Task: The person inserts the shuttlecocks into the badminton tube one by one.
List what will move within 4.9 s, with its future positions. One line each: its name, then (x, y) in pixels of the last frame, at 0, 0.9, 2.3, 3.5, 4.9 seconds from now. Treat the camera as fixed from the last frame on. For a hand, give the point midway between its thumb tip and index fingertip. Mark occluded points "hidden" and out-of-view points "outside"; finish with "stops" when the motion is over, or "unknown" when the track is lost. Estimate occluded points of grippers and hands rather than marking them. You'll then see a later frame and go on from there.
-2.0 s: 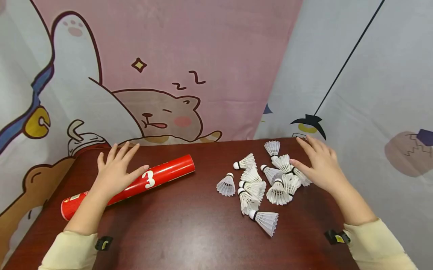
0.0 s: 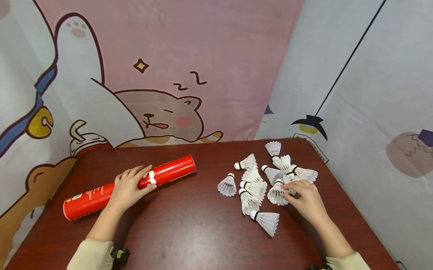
red badminton tube: (131, 187) (131, 188) (143, 188) (150, 194) (155, 195)
white feather shuttlecock: (278, 194) (280, 195) (278, 184) (259, 178) (230, 183)
left hand: (157, 177) (157, 179) (164, 185) (168, 195) (173, 197)
right hand: (287, 191) (291, 189) (293, 177) (276, 169) (243, 172)

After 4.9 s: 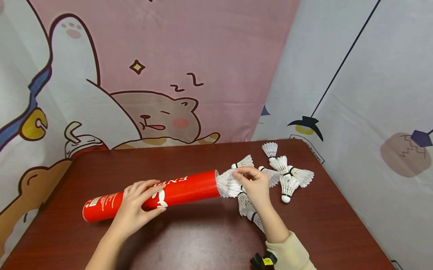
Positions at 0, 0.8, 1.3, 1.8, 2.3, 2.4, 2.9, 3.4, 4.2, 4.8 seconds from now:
right hand: (240, 173) (229, 178) (226, 182) (224, 184) (223, 185) (223, 184) (227, 180) (259, 176) (297, 174) (300, 177)

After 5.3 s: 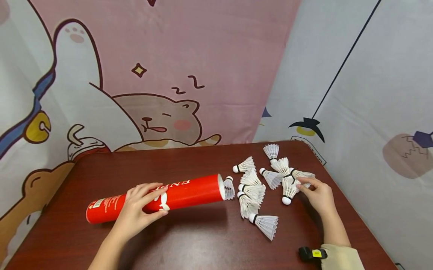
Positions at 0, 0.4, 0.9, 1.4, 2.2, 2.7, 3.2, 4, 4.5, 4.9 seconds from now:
white feather shuttlecock: (290, 190) (286, 192) (282, 186) (276, 174) (256, 177) (241, 184) (229, 188) (222, 190) hidden hidden
right hand: (303, 182) (301, 188) (301, 188) (298, 179) (279, 183) (263, 190) (249, 196) (229, 200) (226, 199) (231, 195)

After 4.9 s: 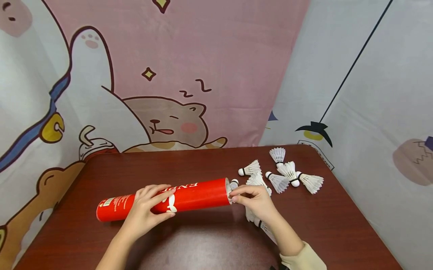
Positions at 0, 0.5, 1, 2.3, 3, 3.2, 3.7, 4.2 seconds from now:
right hand: (237, 198) (262, 187) (285, 176) (291, 179) (291, 180) (293, 180) (294, 178) (294, 176)

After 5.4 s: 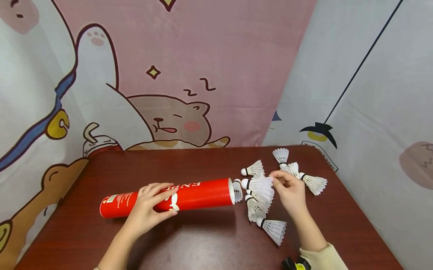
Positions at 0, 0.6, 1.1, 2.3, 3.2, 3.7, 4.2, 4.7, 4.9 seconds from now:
white plastic shuttlecock: (260, 187) (246, 191) (238, 194) (233, 195) hidden hidden hidden hidden hidden
right hand: (277, 178) (263, 182) (251, 184) (236, 192) (244, 187) (263, 177) (290, 169) (318, 166) (325, 167)

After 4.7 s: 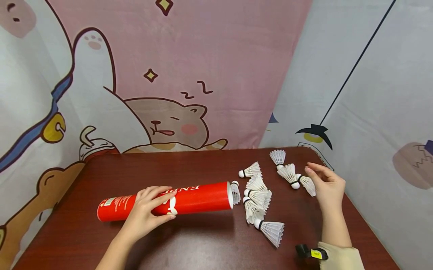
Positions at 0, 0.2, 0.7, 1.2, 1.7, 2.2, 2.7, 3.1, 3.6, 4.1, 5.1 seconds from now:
white feather shuttlecock: (307, 184) (307, 184) (307, 184) (307, 184) (307, 182) (306, 182) (306, 178) (304, 172) (292, 168) (270, 170) (240, 187)
right hand: (314, 167) (321, 168) (326, 174) (325, 180) (321, 182) (323, 182) (325, 179) (325, 173) (316, 168) (297, 171) (261, 189)

